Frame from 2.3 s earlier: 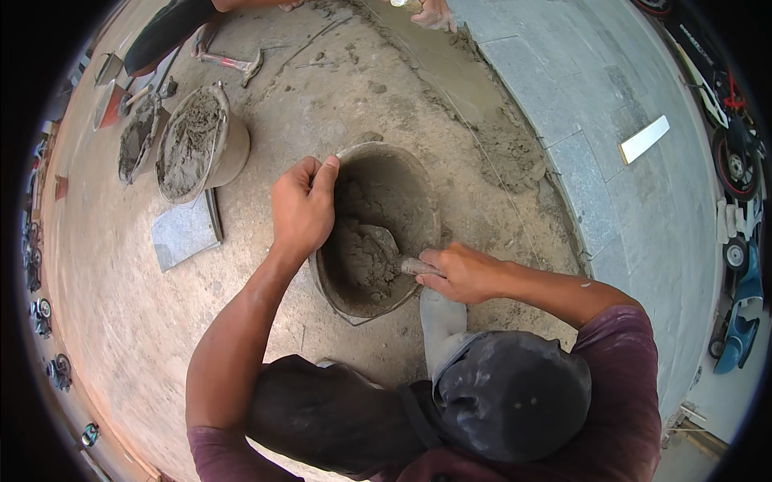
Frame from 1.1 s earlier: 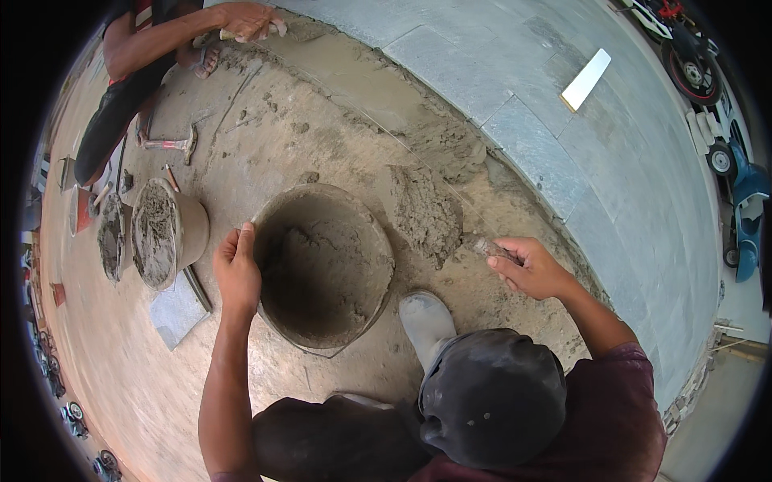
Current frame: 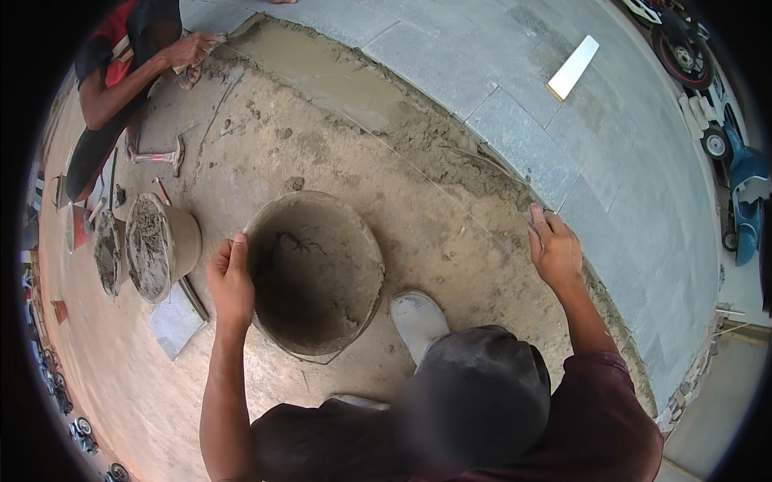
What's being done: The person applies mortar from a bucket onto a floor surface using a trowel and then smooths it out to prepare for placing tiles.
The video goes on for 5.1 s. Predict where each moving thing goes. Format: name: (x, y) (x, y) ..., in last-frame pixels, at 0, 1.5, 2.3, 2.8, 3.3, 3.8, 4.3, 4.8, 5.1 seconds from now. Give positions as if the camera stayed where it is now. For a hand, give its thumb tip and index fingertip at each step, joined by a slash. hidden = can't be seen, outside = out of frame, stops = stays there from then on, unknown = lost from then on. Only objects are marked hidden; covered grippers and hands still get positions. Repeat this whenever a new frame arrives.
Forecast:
mortar trowel: (497, 175) (493, 185) (489, 189) (493, 189) (483, 184) (479, 166) (467, 152) (488, 186) (499, 205)
right hand: (531, 233)/(531, 207) (525, 235)/(524, 209) (520, 228)/(523, 203) (523, 219)/(527, 219) (513, 205)/(521, 221) (510, 195)/(516, 211) (495, 176)/(500, 196) (510, 207)/(516, 223) (529, 232)/(537, 245)

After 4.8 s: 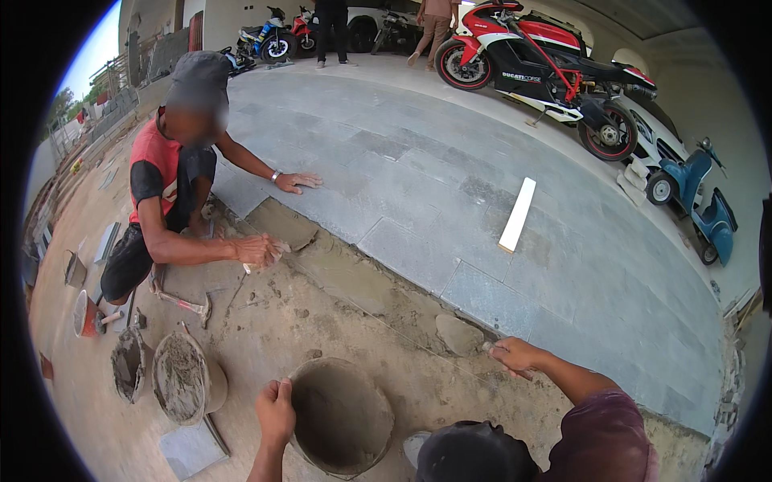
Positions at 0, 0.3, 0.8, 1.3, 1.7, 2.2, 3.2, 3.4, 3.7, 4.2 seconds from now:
mortar trowel: (468, 339) (480, 351) (447, 342) (428, 368) (349, 385) (355, 384) (350, 384) stops
left hand: (283, 380)/(283, 401) (288, 382)/(287, 405) (288, 381)/(285, 405) (285, 379)/(285, 400) (287, 381)/(289, 399) (290, 379)/(294, 395) (295, 374)/(298, 388) stops
right hand: (487, 350)/(496, 360) (508, 363)/(517, 371) (475, 350)/(485, 347) (450, 382)/(452, 369) (384, 398)/(385, 381) (392, 408)/(402, 397) (391, 406)/(398, 393) (390, 406)/(398, 391) (388, 408)/(395, 395) (389, 410)/(397, 398)

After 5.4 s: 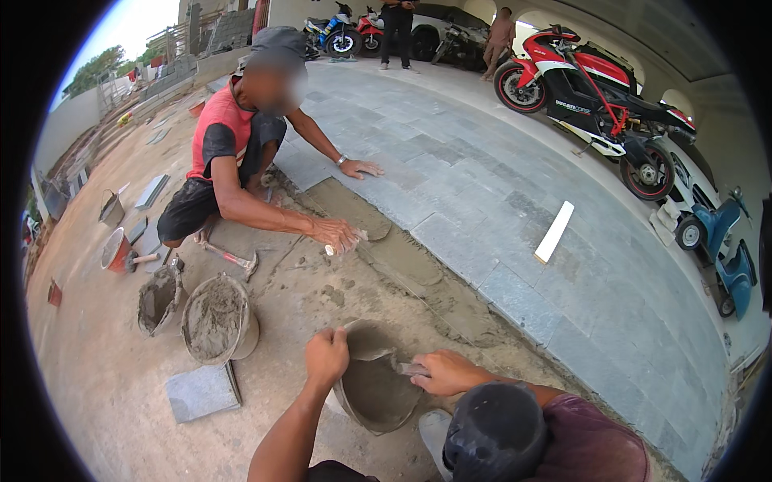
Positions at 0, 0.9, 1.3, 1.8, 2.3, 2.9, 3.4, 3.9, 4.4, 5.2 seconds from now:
mortar trowel: (381, 354) (376, 360) (376, 388) (367, 363) (375, 359) (378, 345) (376, 365) stops
right hand: (416, 380)/(422, 370) (422, 375)/(425, 365) (420, 383)/(415, 375) (417, 357)/(399, 344) (418, 373)/(402, 356) (416, 354)/(402, 338) (400, 379)/(408, 368) (403, 375)/(409, 362) (402, 374)/(412, 361) (401, 378)/(414, 366)

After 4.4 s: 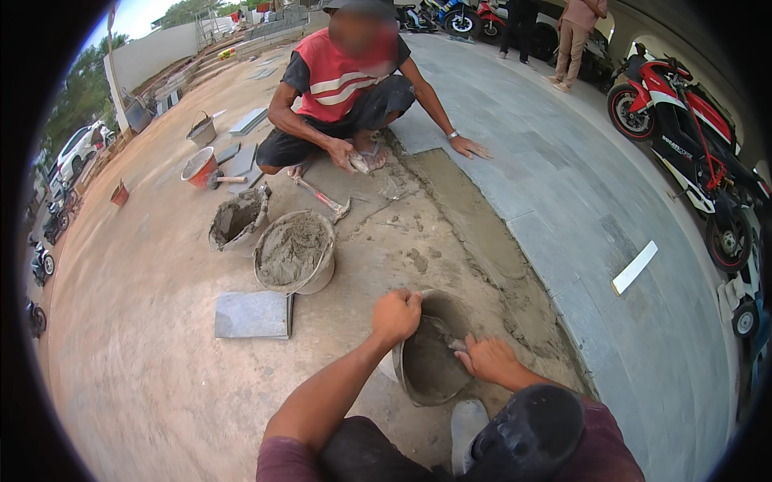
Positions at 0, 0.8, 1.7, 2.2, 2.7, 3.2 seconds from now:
mortar trowel: (446, 336) (442, 338) (431, 347) (431, 355) (427, 367) (429, 371)
right hand: (460, 355)/(473, 346) (458, 359)/(472, 352) (453, 366)/(465, 360) (451, 372)/(465, 368) (445, 384)/(460, 388) (449, 387)/(460, 397)

